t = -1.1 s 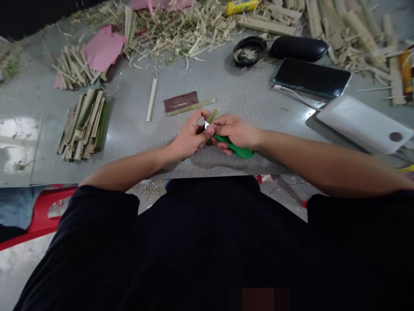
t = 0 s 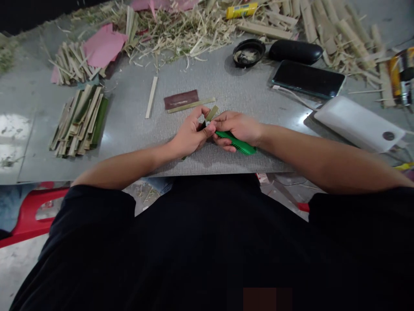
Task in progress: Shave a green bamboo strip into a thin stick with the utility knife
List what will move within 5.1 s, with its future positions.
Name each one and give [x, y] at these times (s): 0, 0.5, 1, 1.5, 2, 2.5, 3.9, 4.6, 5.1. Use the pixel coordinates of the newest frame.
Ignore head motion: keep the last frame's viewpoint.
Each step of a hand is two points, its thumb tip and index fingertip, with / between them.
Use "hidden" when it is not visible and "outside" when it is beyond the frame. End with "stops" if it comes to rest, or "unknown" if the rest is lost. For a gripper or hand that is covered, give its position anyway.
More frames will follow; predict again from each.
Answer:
green utility knife: [232, 140] [234, 139] [233, 142] [235, 143] [234, 143] [235, 143] [235, 145] [234, 146] [234, 148]
left hand: [214, 122]/[207, 122] [219, 128]/[208, 122] [226, 135]/[212, 125] [226, 144]/[214, 128] [223, 134]/[207, 127] [224, 142]/[208, 129] [223, 140]/[211, 136] [225, 139]/[208, 135] [220, 152]/[203, 134]
right hand: [198, 120]/[215, 135] [204, 127]/[217, 136] [210, 134]/[218, 141] [207, 135]/[218, 146] [203, 126]/[219, 139] [205, 126]/[223, 139] [205, 133]/[223, 143] [203, 134]/[223, 144] [204, 139]/[221, 150]

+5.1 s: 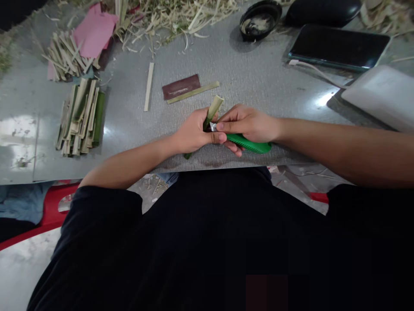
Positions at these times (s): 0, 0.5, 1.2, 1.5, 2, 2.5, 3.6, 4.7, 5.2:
right hand: [206, 131]/[226, 142] [204, 128]/[224, 140] [204, 131]/[224, 142] [202, 127]/[223, 140] [202, 126]/[225, 139] [202, 128]/[222, 142] [200, 124]/[223, 137] [201, 126]/[223, 141] [199, 121]/[224, 140]

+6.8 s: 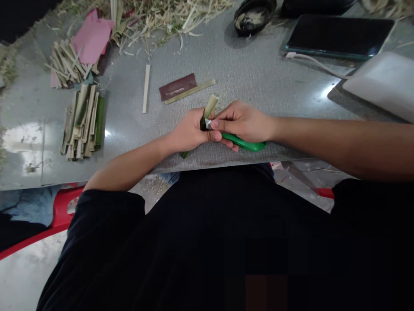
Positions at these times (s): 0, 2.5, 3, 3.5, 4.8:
left hand: [220, 146]/[203, 127] [223, 131]/[214, 112] unknown
right hand: [195, 125]/[221, 140] [204, 122]/[220, 133] [199, 123]/[220, 132] [197, 118]/[220, 130] [197, 114]/[218, 128]

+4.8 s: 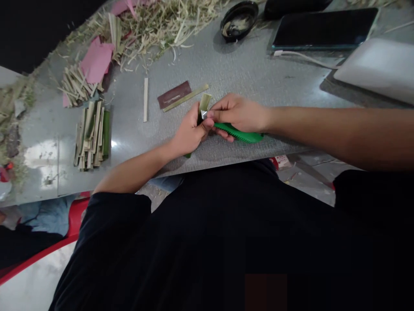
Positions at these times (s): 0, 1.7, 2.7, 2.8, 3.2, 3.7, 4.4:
right hand: [192, 119]/[214, 129] [200, 121]/[216, 131] [195, 122]/[217, 131] [197, 124]/[219, 133] [204, 125]/[217, 135] stops

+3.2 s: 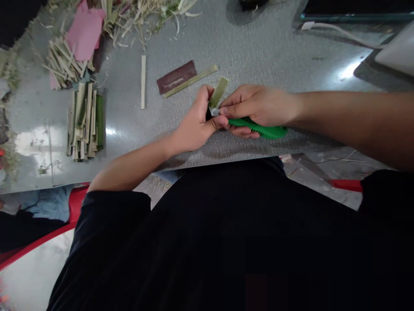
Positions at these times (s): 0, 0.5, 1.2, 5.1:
green utility knife: [248, 124] [245, 130] [247, 130] [239, 127]
left hand: [233, 110]/[217, 102] [229, 115]/[212, 105] [225, 114]/[214, 103] unknown
right hand: [210, 115]/[225, 127] [212, 117]/[225, 129] [209, 115]/[229, 126] [198, 95]/[226, 118]

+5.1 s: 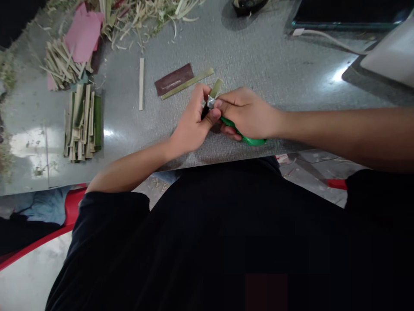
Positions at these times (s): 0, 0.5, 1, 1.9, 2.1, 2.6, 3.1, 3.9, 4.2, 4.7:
green bamboo strip: hidden hidden [202, 112] [207, 108] [207, 108] [206, 109] [232, 75] [197, 66] [176, 101] [192, 128]
green utility knife: [235, 128] [239, 127] [245, 123] [244, 88] [245, 88] [259, 77] [284, 36] [260, 79] [252, 97] [241, 120]
right hand: [195, 97]/[222, 120] [195, 114]/[218, 121] [202, 105]/[230, 119] [205, 104]/[224, 94] [205, 99]/[228, 92] [212, 61]/[236, 73] [242, 4]/[267, 24] [219, 85]/[240, 78] [214, 77]/[230, 103] [206, 106]/[223, 125]

